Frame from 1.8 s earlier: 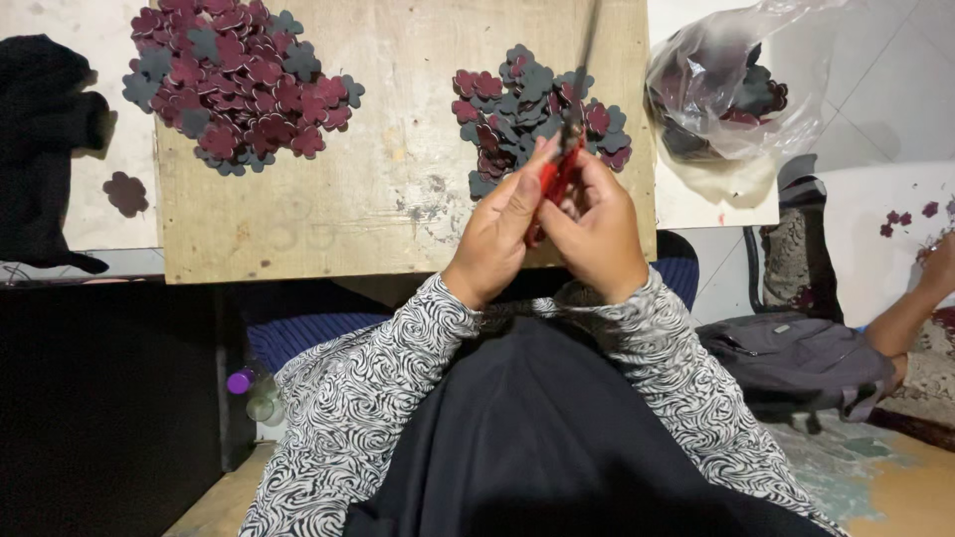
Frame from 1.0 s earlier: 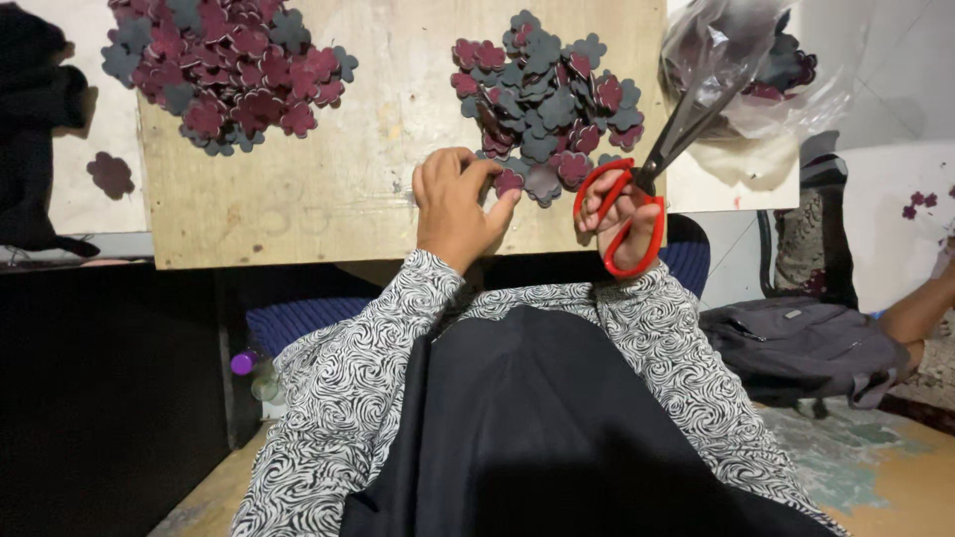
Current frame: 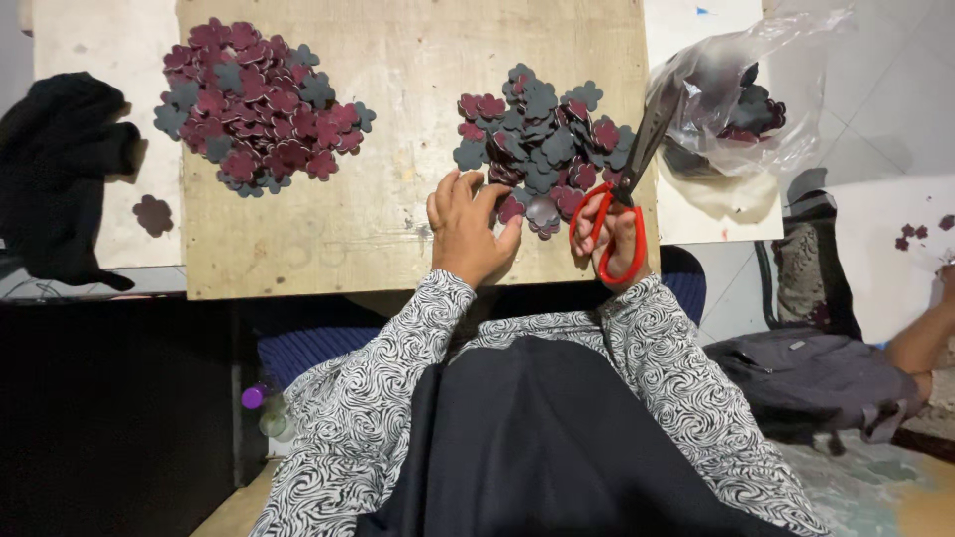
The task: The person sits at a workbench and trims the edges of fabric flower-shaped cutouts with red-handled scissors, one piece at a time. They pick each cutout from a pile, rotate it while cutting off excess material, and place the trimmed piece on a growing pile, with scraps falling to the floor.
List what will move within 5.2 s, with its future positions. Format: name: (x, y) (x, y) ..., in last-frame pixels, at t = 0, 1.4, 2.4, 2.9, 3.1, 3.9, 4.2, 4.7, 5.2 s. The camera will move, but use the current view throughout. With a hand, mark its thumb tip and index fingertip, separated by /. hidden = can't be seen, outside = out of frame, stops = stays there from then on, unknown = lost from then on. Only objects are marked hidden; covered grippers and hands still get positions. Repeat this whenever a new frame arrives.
red-handled scissors: (624, 189) (628, 190) (637, 189) (634, 184) (633, 185) outside (710, 82) (623, 172) (561, 195)
maroon fabric flower cutout: (510, 210) (484, 197) (486, 190) (498, 197) (474, 183) (582, 28) (566, 117) (538, 108) (543, 114)
left hand: (517, 221)/(505, 189) (474, 192)/(464, 168) (486, 194)/(479, 177) (498, 205)/(500, 196) (477, 189)/(467, 174) (560, 37)/(569, 19) (565, 136)/(569, 127) (521, 120)/(515, 107) (533, 129)/(502, 96)
right hand: (637, 213)/(590, 206) (632, 215)/(591, 212) (634, 208)/(601, 206) (636, 204)/(601, 203) (635, 207)/(599, 205) (595, 34)/(631, 1) (588, 133)/(631, 99) (604, 230)/(569, 187) (561, 264)/(514, 192)

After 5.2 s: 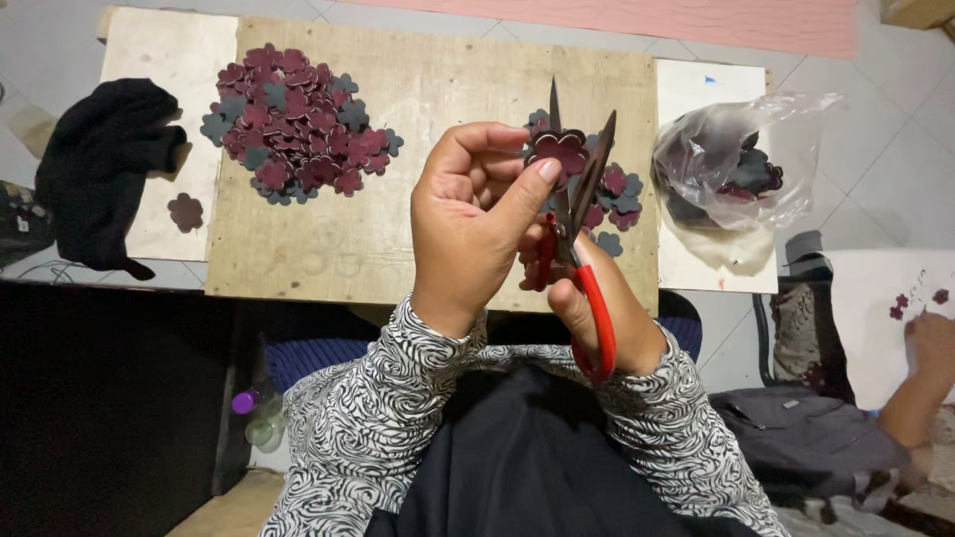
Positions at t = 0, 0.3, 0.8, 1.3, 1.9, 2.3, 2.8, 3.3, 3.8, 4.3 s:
red-handled scissors: (567, 231) (560, 236) (551, 228) (554, 225) (552, 222) (552, 225) (547, 225) (556, 230) stops
maroon fabric flower cutout: (557, 157) (553, 159) (541, 160) (539, 153) (533, 155) (539, 170) (532, 166) (541, 183) (550, 192) (544, 199)
left hand: (547, 169)/(521, 137) (541, 177)/(507, 141) (532, 171)/(501, 158) (531, 171)/(499, 149) (531, 167)/(500, 143) (535, 178)/(504, 158) (526, 167)/(511, 137) (541, 184)/(532, 175) (543, 194)/(542, 181) (544, 196)/(535, 193)
right hand: (562, 294)/(523, 224) (554, 291)/(513, 232) (541, 280)/(509, 235) (554, 272)/(524, 260) (556, 266)/(531, 269) (561, 277)/(512, 252) (555, 273)/(520, 262) (572, 282)/(505, 243) (575, 282)/(514, 241) (567, 281)/(515, 254)

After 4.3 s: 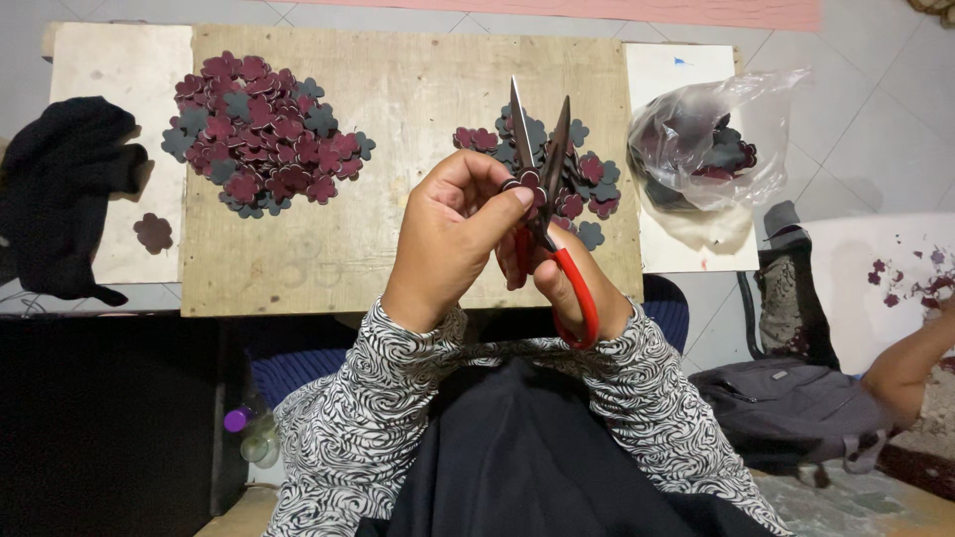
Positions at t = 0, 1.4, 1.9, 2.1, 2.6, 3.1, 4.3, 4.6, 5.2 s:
red-handled scissors: (540, 224) (532, 218) (534, 214) (534, 214) (521, 224) (517, 228) (518, 236) stops
maroon fabric flower cutout: (522, 192) (515, 183) (500, 177) (490, 169) (483, 160) (490, 154) (495, 187) stops
left hand: (521, 190)/(512, 187) (510, 179)/(504, 182) (493, 177)/(485, 170) (495, 173)/(492, 159) (486, 169)/(493, 148) (480, 165)/(467, 133) (487, 189)/(460, 144) (484, 187)/(453, 135) (485, 189)/(451, 145)
right hand: (550, 274)/(498, 250) (540, 255)/(510, 265) (534, 242)/(513, 257) (533, 243)/(512, 252) (522, 264)/(490, 252) (516, 271)/(487, 255) (533, 281)/(496, 274) (543, 279)/(495, 277) (546, 289)/(501, 285)

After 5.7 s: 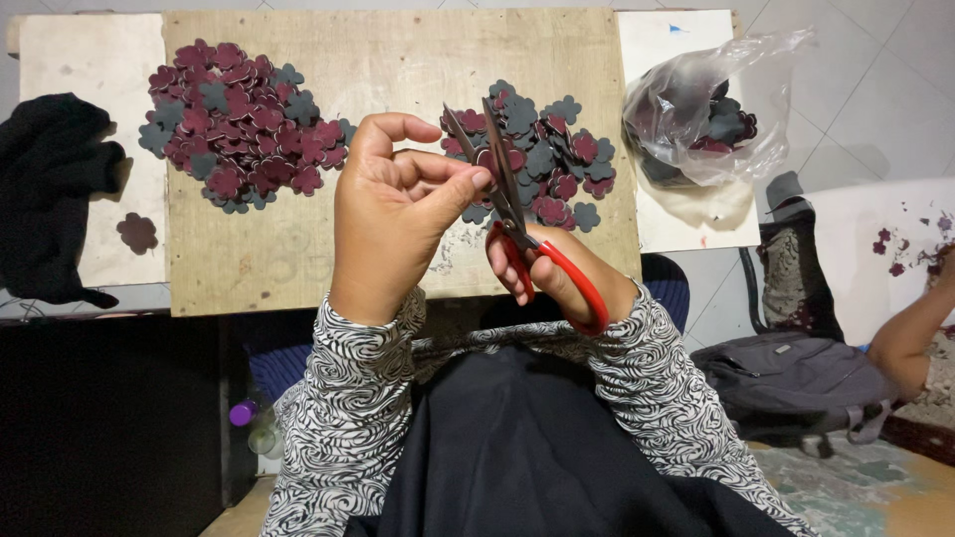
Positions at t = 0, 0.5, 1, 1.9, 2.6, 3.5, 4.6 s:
maroon fabric flower cutout: (486, 170) (482, 166) (492, 172) (504, 144) (491, 147) (481, 155) (492, 164)
left hand: (473, 174)/(433, 134) (473, 170)/(430, 132) (486, 186)/(461, 145) (496, 162)/(460, 141) (486, 165)/(447, 137) (478, 164)/(447, 134) (491, 168)/(468, 141)
right hand: (545, 265)/(504, 276) (538, 263)/(497, 272) (531, 271)/(484, 255) (520, 263)/(493, 238) (522, 264)/(498, 250) (542, 269)/(494, 265) (530, 268)/(493, 251)

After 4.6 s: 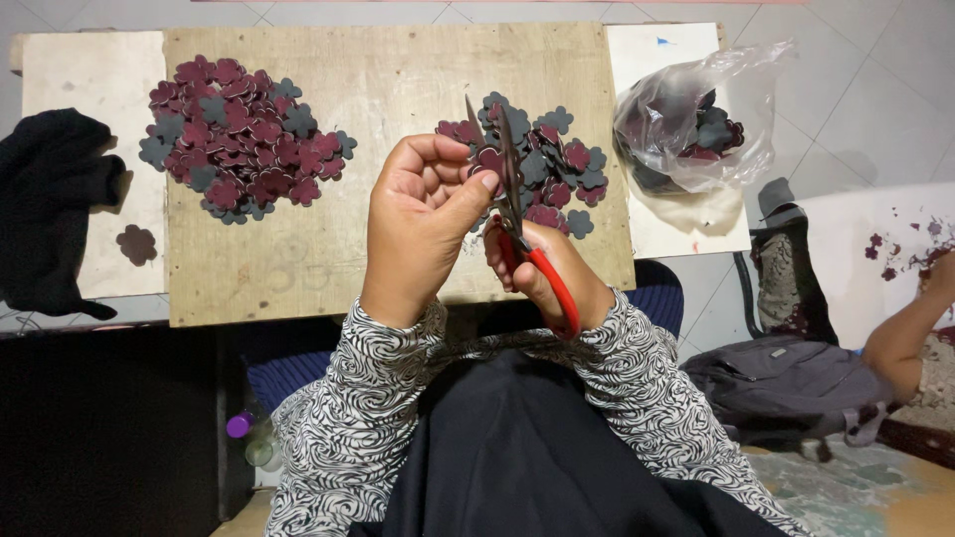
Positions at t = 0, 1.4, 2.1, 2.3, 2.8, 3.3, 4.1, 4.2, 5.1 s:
maroon fabric flower cutout: (486, 173) (512, 190) (500, 182) (488, 174) (462, 171) (461, 157) (487, 156) (489, 154) (481, 157)
left hand: (485, 177)/(463, 151) (507, 192)/(492, 194) (491, 183)/(485, 179) (485, 181)/(479, 170) (462, 172)/(462, 163) (460, 170)/(464, 143) (481, 168)/(473, 158) (483, 166)/(474, 157) (475, 166)/(463, 159)
right hand: (525, 274)/(488, 258) (549, 271)/(489, 248) (538, 257)/(490, 241) (537, 253)/(489, 248) (521, 265)/(481, 232) (511, 276)/(477, 254) (521, 270)/(481, 245) (520, 268)/(481, 241) (521, 264)/(500, 258)

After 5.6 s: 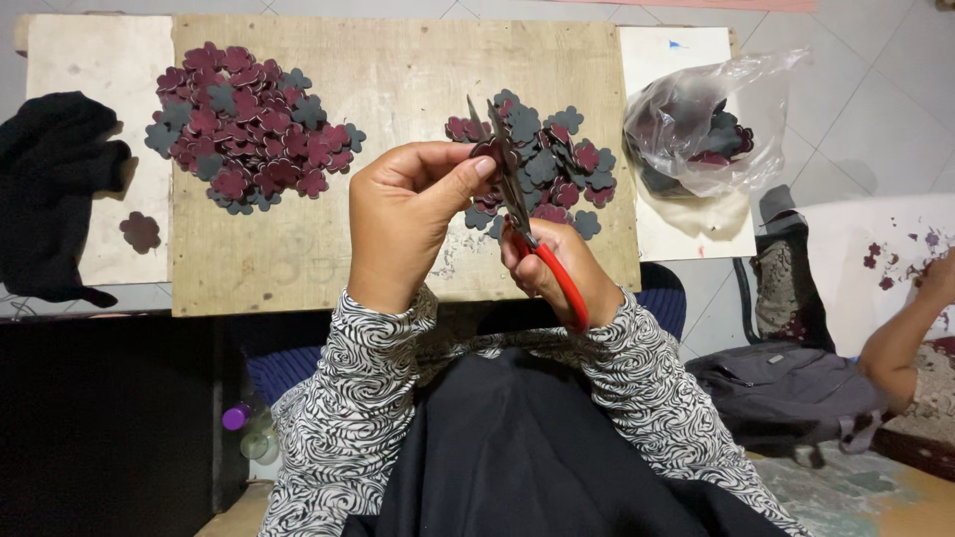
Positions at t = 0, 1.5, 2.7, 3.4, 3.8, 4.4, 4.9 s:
maroon fabric flower cutout: (488, 160) (517, 187) (517, 194) (503, 187) (495, 180) (475, 154) (487, 165)
left hand: (478, 164)/(475, 152) (502, 185)/(505, 187) (510, 193)/(502, 196) (496, 184)/(490, 180) (489, 186)/(486, 173) (473, 162)/(465, 143) (484, 174)/(475, 159)
right hand: (528, 266)/(515, 269) (553, 281)/(485, 243) (544, 269)/(499, 257) (538, 262)/(509, 264) (536, 240)/(507, 247) (513, 277)/(479, 254) (524, 273)/(490, 256)

